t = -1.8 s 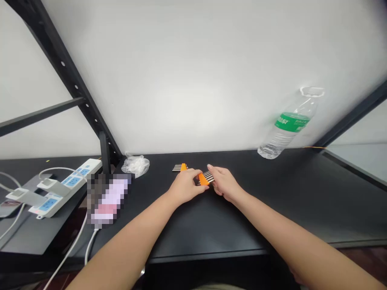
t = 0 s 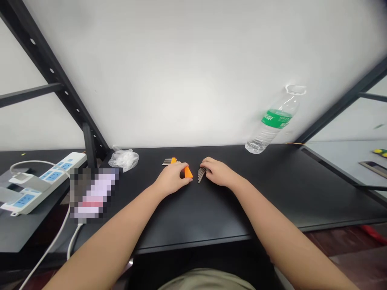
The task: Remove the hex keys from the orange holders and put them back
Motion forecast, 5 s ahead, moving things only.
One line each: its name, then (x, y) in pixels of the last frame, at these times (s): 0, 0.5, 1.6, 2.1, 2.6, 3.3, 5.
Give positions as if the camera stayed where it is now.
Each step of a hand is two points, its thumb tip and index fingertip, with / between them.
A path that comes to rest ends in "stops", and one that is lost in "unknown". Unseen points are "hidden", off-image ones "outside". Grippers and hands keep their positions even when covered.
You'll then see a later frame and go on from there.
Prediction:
large silver hex key: (203, 176) (196, 175) (193, 173) stops
right hand: (209, 172)/(200, 169) (206, 177)/(205, 177) (196, 176)/(194, 172) (206, 175)/(204, 175) (208, 175)/(207, 176) (202, 170)/(198, 173) unknown

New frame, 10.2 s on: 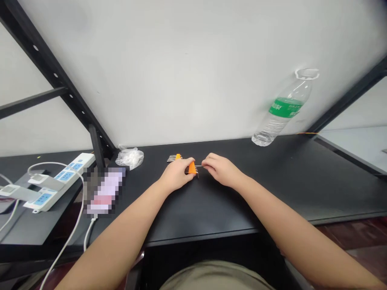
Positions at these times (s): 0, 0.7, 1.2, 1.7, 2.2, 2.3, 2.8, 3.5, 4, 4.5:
large silver hex key: (198, 174) (199, 175) (199, 175) (199, 175) (199, 175) (199, 174) (199, 175) (200, 176) (201, 177) (204, 179)
left hand: (193, 174)/(196, 164) (194, 175)/(196, 166) (194, 176)/(196, 167) (194, 176)/(197, 167) (194, 175)/(197, 165) (194, 175)/(197, 165) (196, 176)/(197, 167) (195, 177)/(198, 169) (197, 178)/(199, 167) (199, 179)/(202, 169)
right hand: (207, 166)/(203, 168) (213, 163)/(209, 162) (214, 166)/(213, 168) (208, 167)/(204, 168) (207, 165)/(202, 168) stops

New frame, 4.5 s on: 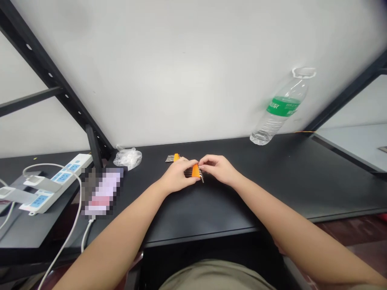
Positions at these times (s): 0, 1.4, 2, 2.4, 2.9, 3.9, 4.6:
right hand: (200, 167)/(199, 167) (207, 169)/(204, 171) (202, 171)/(196, 173) (212, 163)/(209, 161) (211, 171)/(210, 171) unknown

